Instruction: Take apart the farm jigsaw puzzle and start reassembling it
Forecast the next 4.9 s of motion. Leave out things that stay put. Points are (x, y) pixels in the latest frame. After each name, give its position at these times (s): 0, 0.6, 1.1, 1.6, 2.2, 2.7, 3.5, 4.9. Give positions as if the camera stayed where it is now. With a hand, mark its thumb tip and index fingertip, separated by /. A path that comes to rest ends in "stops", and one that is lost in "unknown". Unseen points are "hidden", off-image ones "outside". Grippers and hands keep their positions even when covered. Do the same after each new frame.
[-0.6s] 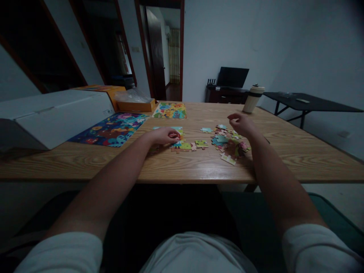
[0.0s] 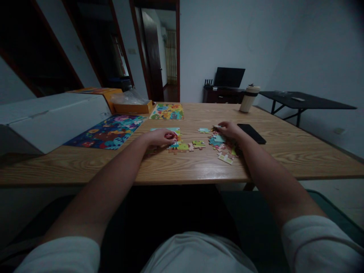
green and pink edge puzzle piece: hidden hidden hidden hidden (207, 133) (196, 149) (183, 154) (185, 155)
left hand: (176, 143)/(176, 141) (176, 143)/(177, 141) (176, 143)/(176, 141) (176, 143)/(177, 141) (174, 143)/(174, 138) (172, 142)/(173, 139) (179, 148)/(182, 142) (186, 150)/(187, 141)
right hand: (216, 128)/(218, 127) (234, 131)/(233, 127) (238, 133)/(236, 133) unknown

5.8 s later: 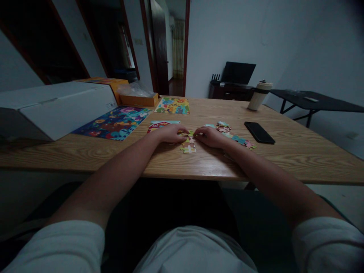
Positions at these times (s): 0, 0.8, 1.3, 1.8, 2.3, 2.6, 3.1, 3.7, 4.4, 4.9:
yellow-green puzzle piece: (191, 133) (189, 133) (189, 132) (206, 131) stops
left hand: (187, 140)/(189, 134) (183, 135)/(185, 137) (184, 137)/(187, 135) (165, 127)/(167, 125) (162, 121)/(166, 120) (164, 122)/(168, 121) stops
right hand: (197, 137)/(193, 138) (193, 137)/(191, 136) (194, 135)/(193, 132) (214, 133)/(211, 130) (230, 119)/(228, 118) (219, 129)/(220, 126) (224, 128)/(223, 123) (226, 126)/(229, 119) (224, 124)/(225, 128) (224, 127)/(225, 127)

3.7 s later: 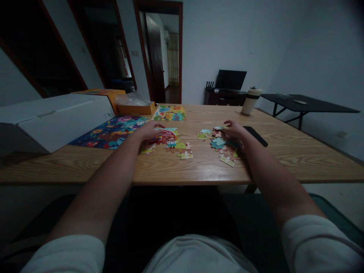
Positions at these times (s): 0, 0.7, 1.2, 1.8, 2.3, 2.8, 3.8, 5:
pink patterned puzzle piece: hidden hidden hidden (214, 132) (215, 131) (214, 131) (195, 142) (191, 146)
left hand: (164, 131)/(165, 129) (163, 131)/(165, 129) (163, 132)/(165, 129) (165, 133)/(167, 130) (165, 134)/(166, 130) (166, 134)/(167, 131) (186, 150)/(187, 144) (187, 151)/(189, 143)
right hand: (221, 131)/(224, 124) (220, 129)/(221, 133) (220, 132)/(221, 132) (213, 135)/(211, 133) (213, 134)/(214, 128) (211, 134)/(212, 130) (199, 144)/(191, 137) (193, 146)/(192, 145)

